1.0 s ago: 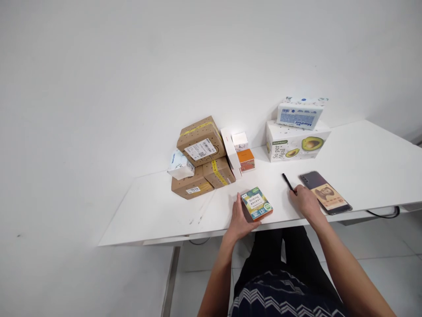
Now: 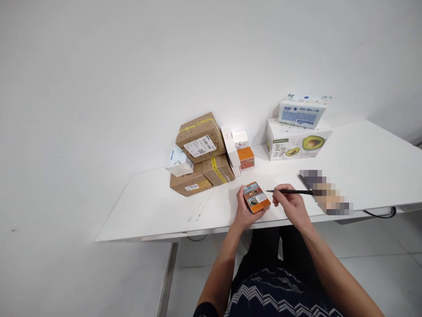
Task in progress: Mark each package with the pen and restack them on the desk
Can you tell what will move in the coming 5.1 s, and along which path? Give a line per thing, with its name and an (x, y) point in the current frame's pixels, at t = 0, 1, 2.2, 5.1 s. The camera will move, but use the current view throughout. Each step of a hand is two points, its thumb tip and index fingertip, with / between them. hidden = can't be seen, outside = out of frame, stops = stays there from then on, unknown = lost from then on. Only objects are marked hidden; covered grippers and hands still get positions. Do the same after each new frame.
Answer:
black pen: (290, 192) (274, 194) (281, 186) hidden
smartphone with picture on its case: (324, 192) (324, 192) (324, 192) (285, 213)
right hand: (276, 190)/(276, 190) (259, 196)/(258, 198) (280, 193)/(283, 190) (295, 195)/(275, 195)

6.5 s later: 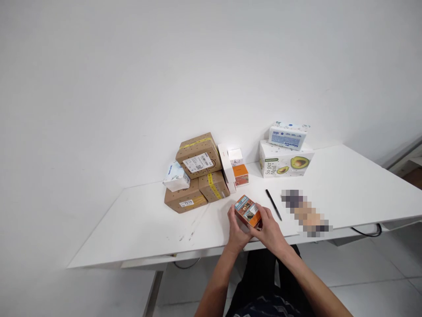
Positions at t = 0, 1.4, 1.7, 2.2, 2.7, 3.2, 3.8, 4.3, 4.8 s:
small orange and green box: (248, 212) (283, 143) stops
small orange and green box: (240, 174) (240, 174) (241, 175) (252, 201) (250, 211) (251, 211) (251, 208) (246, 206) (251, 206)
left hand: (257, 229)/(232, 206) (250, 224)/(237, 205) (248, 223)/(236, 205) (244, 222)/(234, 204) (243, 221)/(239, 204) (241, 215)/(241, 204) (238, 215)/(241, 204) (238, 220)/(241, 212) (244, 221)/(245, 211)
right hand: (252, 223)/(254, 204) (246, 176)/(243, 168) (238, 182)/(239, 168) (252, 207)/(252, 191) (256, 218)/(261, 197) (259, 206)/(256, 201) (257, 215)/(257, 204) (261, 212)/(257, 208) (261, 209)/(260, 201)

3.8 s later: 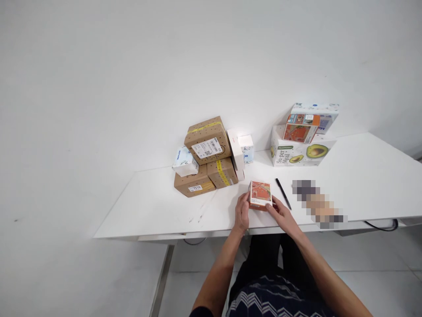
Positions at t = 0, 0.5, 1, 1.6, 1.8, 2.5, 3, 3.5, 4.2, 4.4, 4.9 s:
black pen: (283, 194) (283, 194) (283, 194) (283, 194) (283, 194) (283, 194) (276, 193) (305, 202) (319, 203) (305, 197) (281, 187)
left hand: (246, 202)/(249, 192) (246, 207)/(249, 199) (252, 208)/(254, 198) (248, 204)/(250, 199) (250, 205)/(253, 200) (252, 209)/(254, 201) (256, 214)/(240, 190) (264, 217)/(247, 184) (260, 218)/(250, 194) (259, 216)/(258, 208) (259, 216)/(262, 211)
right hand: (267, 203)/(266, 192) (270, 200)/(266, 196) (270, 197)/(269, 189) (271, 197)/(269, 194) (271, 197)/(269, 194) (267, 204)/(265, 201) (275, 196)/(281, 200) (299, 198)/(300, 200) (299, 196)/(301, 200) (286, 190)/(282, 191) (267, 187)/(266, 188)

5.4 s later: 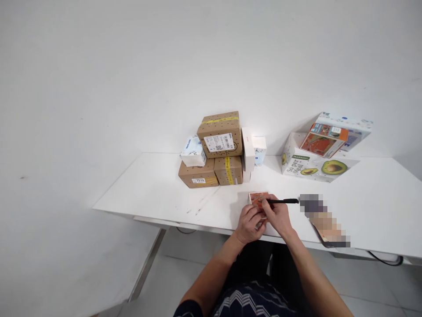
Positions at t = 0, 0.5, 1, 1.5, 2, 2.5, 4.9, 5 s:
smartphone with picture on its case: (324, 221) (324, 221) (324, 221) (324, 221) (325, 220) (324, 220) (274, 223) (276, 224)
right hand: (264, 199)/(260, 201) (261, 199)/(256, 200) (263, 198)/(261, 201) (283, 207)/(285, 206) (301, 213)/(308, 210) (312, 216)/(321, 210) (279, 212)/(259, 206) (281, 214)/(264, 208)

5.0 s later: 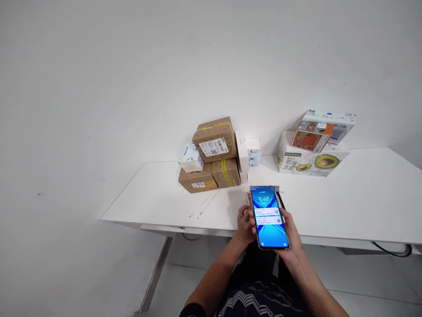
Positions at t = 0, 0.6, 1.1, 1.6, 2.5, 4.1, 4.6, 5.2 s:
small orange and green box: (250, 200) (259, 205) (259, 205) (258, 206) (255, 208) (273, 152) stops
smartphone with picture on its case: (270, 218) (314, 210) (325, 213) (328, 215) stops
white and blue carton: (253, 151) (253, 151) (253, 151) (253, 151) (250, 150) (355, 247) (264, 209) (249, 207)
left hand: (261, 218)/(260, 218) (262, 218)/(264, 215) (259, 221)/(261, 213) (253, 211)/(252, 201) (255, 224)/(240, 200) (271, 168)/(264, 160) (242, 211)/(241, 198) (251, 217)/(242, 202)
right hand: (275, 209)/(259, 205) (310, 208)/(313, 200) (313, 211)/(322, 204) (262, 209)/(262, 206) (253, 155)/(245, 146) (349, 255)/(366, 236) (279, 213)/(280, 203) (281, 209)/(284, 204)

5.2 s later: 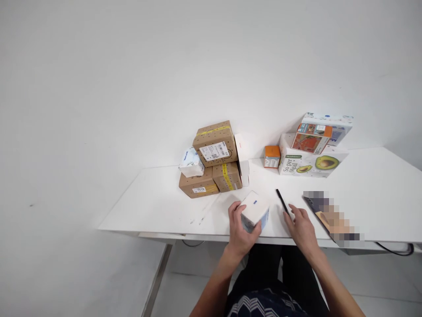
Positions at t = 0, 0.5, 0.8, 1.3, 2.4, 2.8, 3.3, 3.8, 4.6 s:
black pen: (284, 204) (285, 201) (326, 214) (314, 213) (301, 218) (297, 219) (305, 218) (294, 203) (285, 200)
white and blue carton: (254, 212) (255, 218) (268, 220) (268, 216) (266, 209) (266, 210) (268, 211) (263, 207) (260, 207)
left hand: (256, 222)/(246, 207) (265, 233)/(241, 210) (270, 234)/(253, 207) (273, 232)/(249, 203) (261, 220)/(250, 203) (263, 219)/(258, 205) (267, 223)/(270, 214) (275, 223)/(276, 206) (276, 223)/(274, 208)
right hand: (285, 212)/(287, 206) (286, 209)/(289, 213) (309, 212)/(308, 209) (296, 203)/(290, 197) (285, 205)/(280, 202) (281, 207)/(281, 203) (292, 203)/(286, 200) (273, 193)/(272, 195) (268, 194)/(268, 201)

